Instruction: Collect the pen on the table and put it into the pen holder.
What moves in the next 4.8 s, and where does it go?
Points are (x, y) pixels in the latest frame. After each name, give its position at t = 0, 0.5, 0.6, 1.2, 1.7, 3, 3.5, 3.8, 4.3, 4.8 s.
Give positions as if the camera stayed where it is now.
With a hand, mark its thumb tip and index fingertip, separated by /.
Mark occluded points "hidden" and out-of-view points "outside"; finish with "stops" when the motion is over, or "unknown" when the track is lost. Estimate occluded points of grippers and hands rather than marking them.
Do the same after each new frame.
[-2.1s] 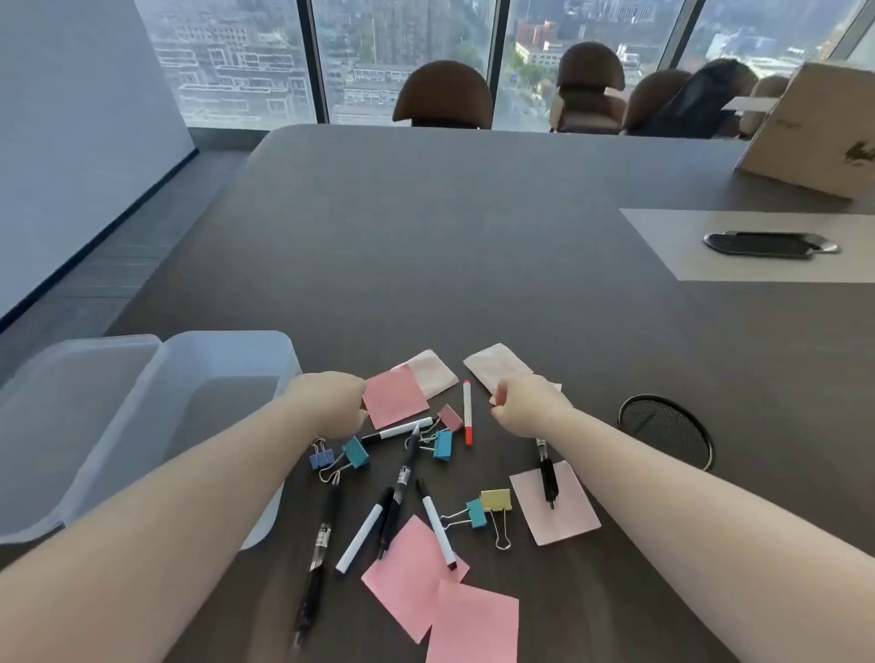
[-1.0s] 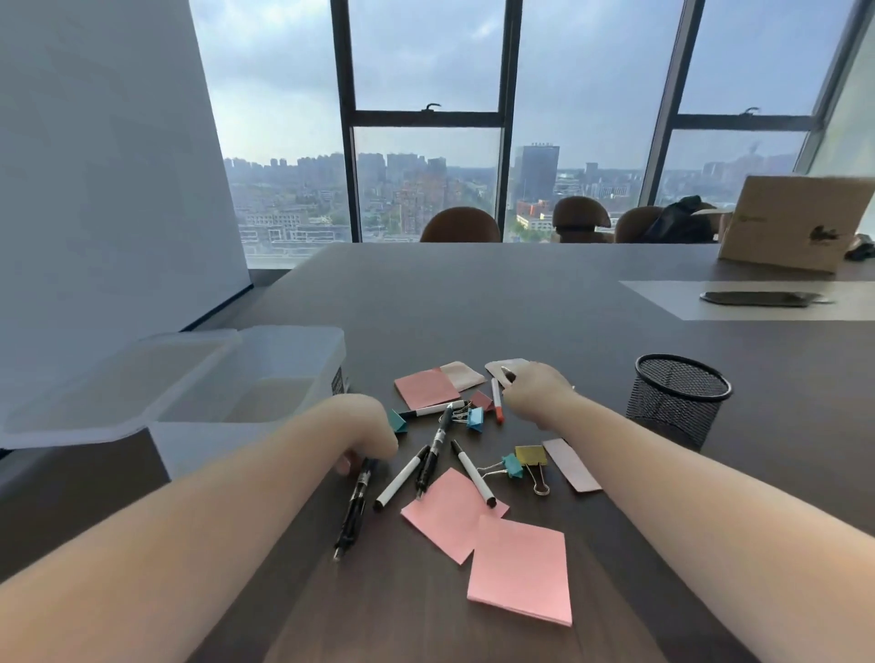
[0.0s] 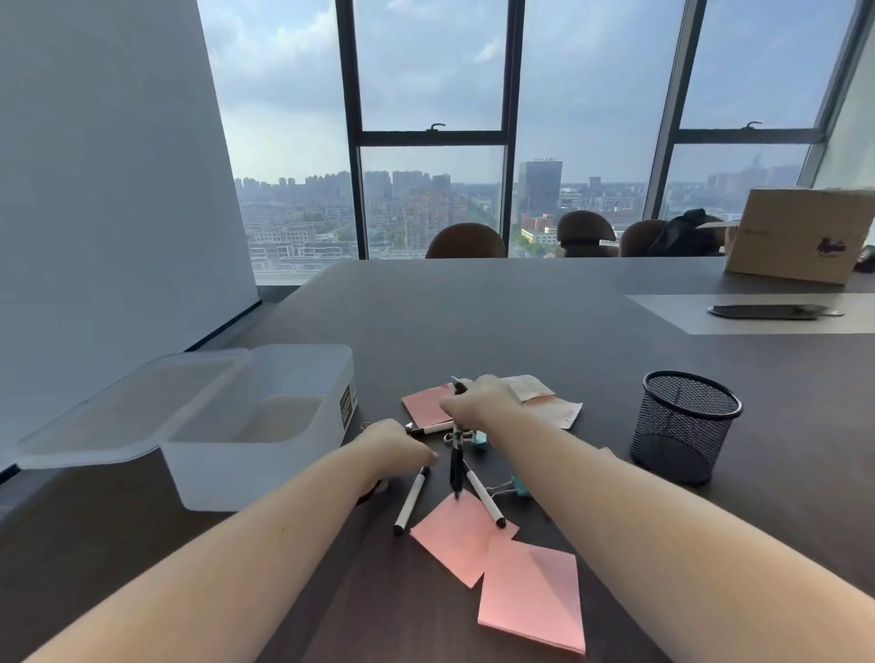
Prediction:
black gel pen: (377, 481) (407, 447) (401, 446) (420, 419) (501, 387) (386, 367) (435, 397) (435, 377) (455, 382) (463, 383)
black gel pen: (457, 451) (504, 424) (505, 430) (524, 414) (579, 401) (534, 393) (530, 401) (533, 389) (530, 380) (533, 381)
black gel pen: (465, 391) (502, 406) (503, 415) (533, 407) (587, 396) (542, 388) (539, 397) (542, 386) (540, 380) (543, 378)
white marker with black cap: (483, 495) (483, 495) (483, 495) (529, 444) (592, 434) hidden hidden hidden (528, 425) (530, 429)
white marker with black cap: (433, 428) (433, 428) (433, 428) (433, 428) (433, 428) (433, 428) (455, 421) (444, 369) (461, 358) (479, 378)
white marker with red cap: (505, 419) (505, 419) (505, 419) (505, 419) (506, 426) (403, 344) hidden hidden hidden hidden
left hand: (427, 456)/(404, 457) (417, 432)/(402, 422) (411, 423)/(399, 408) (444, 406)/(438, 412) (522, 409)/(507, 408) (398, 364)/(399, 371) (438, 428)/(428, 417) (444, 380)/(433, 376) (480, 361)/(466, 387) (486, 371)/(479, 391)
right hand: (450, 405)/(462, 413) (496, 420)/(501, 422) (497, 440)/(509, 436) (504, 416)/(505, 417) (572, 408)/(574, 420) (528, 406)/(532, 400) (523, 410)/(520, 404) (510, 387)/(529, 389) (496, 364)/(521, 384) (502, 376)/(527, 389)

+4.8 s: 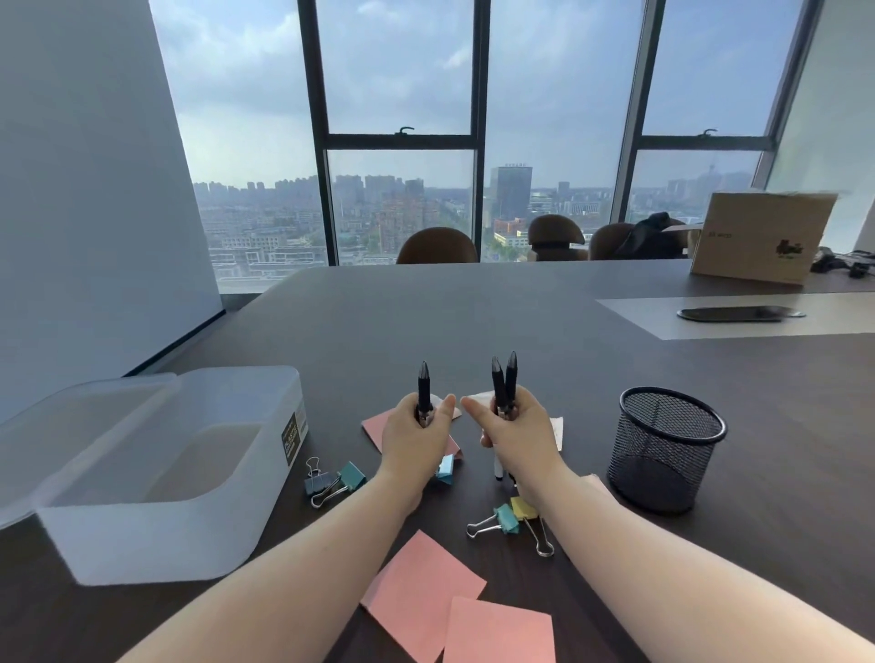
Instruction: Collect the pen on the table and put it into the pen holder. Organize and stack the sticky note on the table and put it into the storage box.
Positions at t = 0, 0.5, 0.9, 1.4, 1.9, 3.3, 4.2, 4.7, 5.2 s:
black gel pen: (424, 407) (450, 363) (616, 304) (645, 403) (633, 403) stops
black gel pen: (500, 403) (539, 361) (678, 316) (674, 348) (648, 399) stops
black gel pen: (511, 401) (547, 356) (686, 314) (673, 393) (659, 395) stops
white marker with black cap: (499, 458) (529, 422) (658, 383) (658, 417) hidden hidden hidden hidden hidden
white marker with black cap: (442, 402) (466, 425) (630, 368) hidden hidden hidden hidden hidden hidden
white marker with red cap: hidden hidden hidden (628, 342) (640, 403) stops
dark pink sticky note: (379, 429) (379, 429) (379, 429) (379, 429) (379, 429) (401, 433) (409, 418) (409, 408) (410, 398)
pale pink sticky note: (438, 410) (438, 410) (438, 410) (438, 410) (438, 410) (407, 411) (401, 441) (398, 440) (400, 433)
pale pink sticky note: (480, 402) (480, 402) (480, 402) (480, 402) (480, 402) (480, 402) (480, 402) (476, 404) (477, 369)
pale pink sticky note with writing: (555, 432) (555, 432) (555, 432) (555, 432) (555, 432) (520, 437) (511, 439) (483, 416) (483, 406)
left hand: (449, 393)/(441, 417) (480, 345)/(463, 376) (646, 278)/(637, 312) (656, 324)/(640, 346) (600, 316)/(590, 336) (410, 430)/(374, 433) (411, 423)/(371, 399) (410, 424)/(391, 415) (410, 412)/(402, 398)
right hand: (467, 398)/(495, 412) (497, 353)/(528, 374) (630, 313)/(655, 334) (633, 338)/(653, 356) (635, 325)/(636, 323) (506, 452)/(538, 423) (502, 447)/(515, 431) (483, 404)/(494, 398) (485, 405)/(483, 398)

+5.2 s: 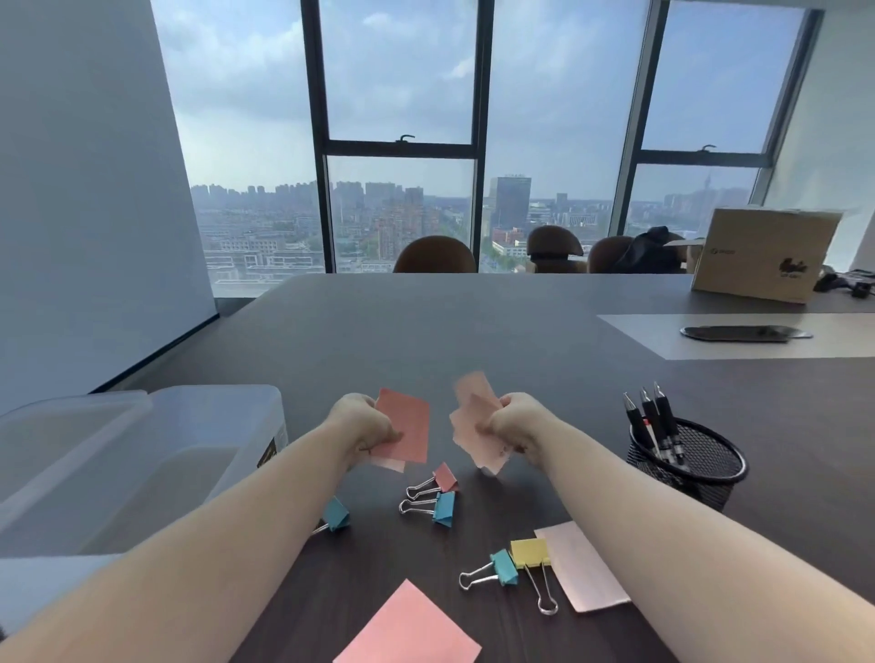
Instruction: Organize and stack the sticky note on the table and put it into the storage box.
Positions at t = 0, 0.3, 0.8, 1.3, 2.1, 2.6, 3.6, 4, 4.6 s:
dark pink sticky note: (401, 427) (401, 434) (420, 614) outside (388, 573) (365, 580) (410, 478) (457, 445) (464, 440)
pale pink sticky note: (390, 461) (387, 464) (379, 634) outside (358, 624) (346, 628) hidden hidden hidden
pale pink sticky note: (474, 391) (505, 399) (576, 495) (581, 504) (585, 480) (531, 503) hidden hidden hidden
pale pink sticky note with writing: (480, 433) (501, 446) (566, 546) (586, 560) (579, 540) (521, 570) (471, 463) (474, 434) (472, 435)
pink sticky note: (407, 630) (407, 630) (407, 630) (392, 628) (371, 555) (359, 557) hidden hidden hidden
pink sticky note pad: outside outside outside outside (447, 608) (435, 600) (426, 492) hidden hidden
left hand: (401, 438)/(393, 424) (402, 447)/(391, 429) (417, 603)/(403, 577) outside/(421, 631) (374, 572)/(373, 543) (353, 573)/(355, 564) (416, 475)/(428, 449) (457, 440)/(469, 434) (449, 439)/(453, 422)
right hand: (482, 431)/(480, 424) (493, 448)/(506, 443) (561, 543)/(580, 554) (577, 564)/(601, 541) (581, 544)/(590, 520) (521, 572)/(508, 549) (471, 463)/(476, 433) (459, 438)/(477, 415) (468, 431)/(491, 397)

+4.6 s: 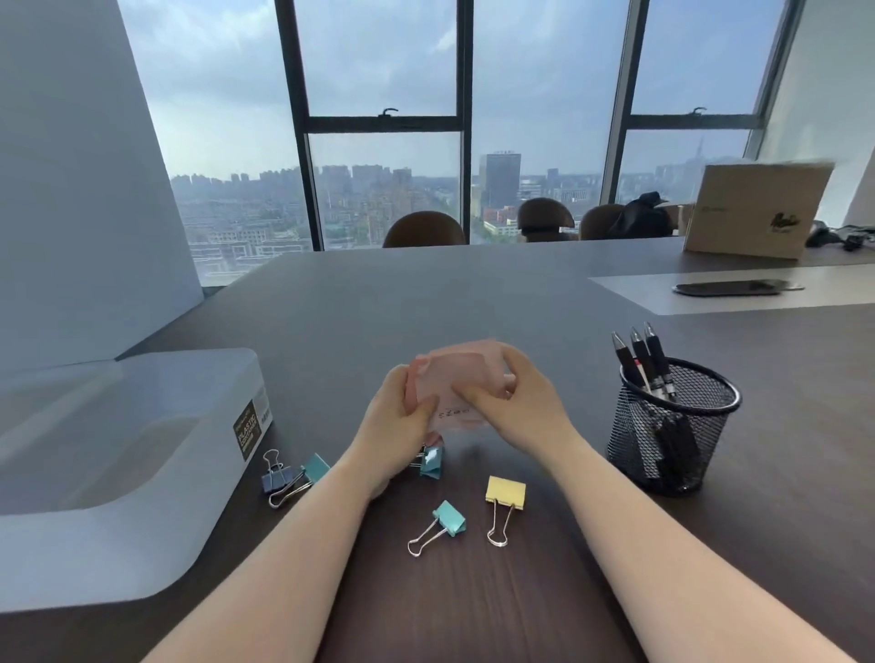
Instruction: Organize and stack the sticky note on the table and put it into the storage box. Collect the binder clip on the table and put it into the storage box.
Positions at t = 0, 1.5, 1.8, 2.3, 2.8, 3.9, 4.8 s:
dark pink sticky note: (448, 390) (462, 409) (449, 379) (219, 340) (181, 444) hidden hidden
pale pink sticky note with writing: (458, 387) (467, 413) (452, 380) (220, 339) (179, 442) hidden hidden
left hand: (435, 394)/(437, 375) (470, 398)/(452, 394) (445, 360)/(445, 366) (226, 313)/(229, 307) (187, 413)/(181, 407) (168, 446)/(194, 440) (314, 420)/(309, 392)
right hand: (453, 383)/(477, 349) (480, 353)/(471, 367) (495, 330)/(462, 344) (309, 354)/(306, 371) (231, 403)/(226, 418) (235, 405)/(230, 422) (392, 415)/(410, 433)

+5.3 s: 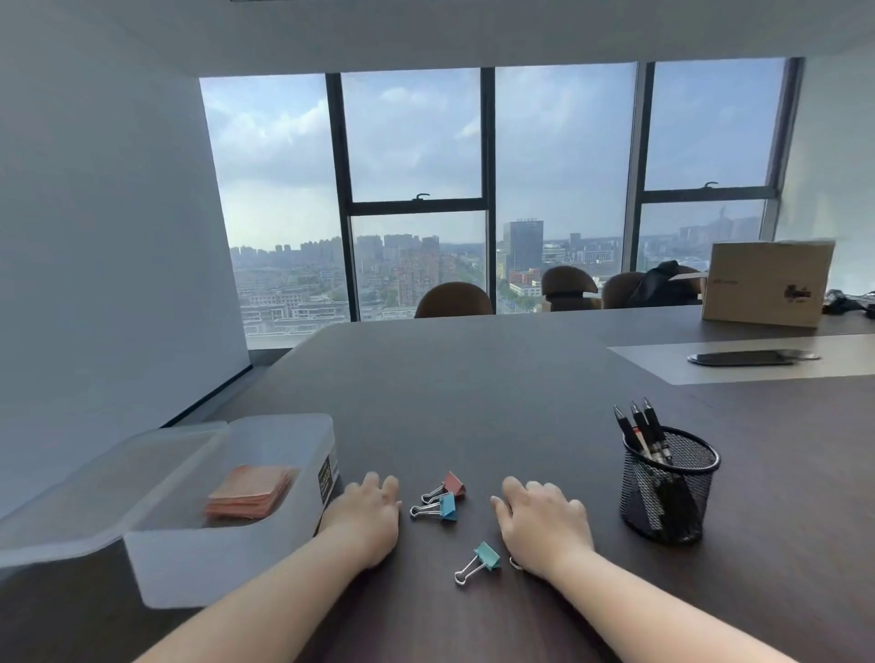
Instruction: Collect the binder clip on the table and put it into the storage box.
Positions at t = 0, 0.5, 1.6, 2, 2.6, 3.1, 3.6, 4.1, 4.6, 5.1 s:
light blue binder clip: (447, 506) (447, 506) (437, 509) (428, 507) (387, 460) (357, 464) (332, 442) hidden hidden hidden
pink binder clip: (453, 485) (453, 485) (467, 485) (499, 461) (458, 511) (436, 522) (433, 505) (323, 411) hidden hidden
teal binder clip: (487, 555) (487, 555) (487, 555) (487, 555) (470, 574) (454, 578) hidden hidden hidden hidden
yellow binder clip: (519, 542) (509, 542) (504, 509) (502, 498) hidden hidden hidden hidden hidden hidden
left hand: (395, 498)/(383, 495) (387, 490)/(385, 488) (451, 507)/(427, 502) (438, 497)/(417, 488) (396, 453)/(383, 462) (372, 457)/(357, 466) (344, 434)/(331, 443) (261, 470)/(248, 475) (228, 471)/(232, 468) (133, 477)/(110, 532)
right hand: (498, 494)/(509, 499) (487, 472)/(512, 497) (467, 483)/(486, 489) (494, 465)/(506, 472) (457, 502)/(470, 510) (433, 518)/(447, 521) (433, 505)/(436, 505) (319, 421)/(326, 427) (244, 450)/(261, 438) (299, 462)/(299, 451)

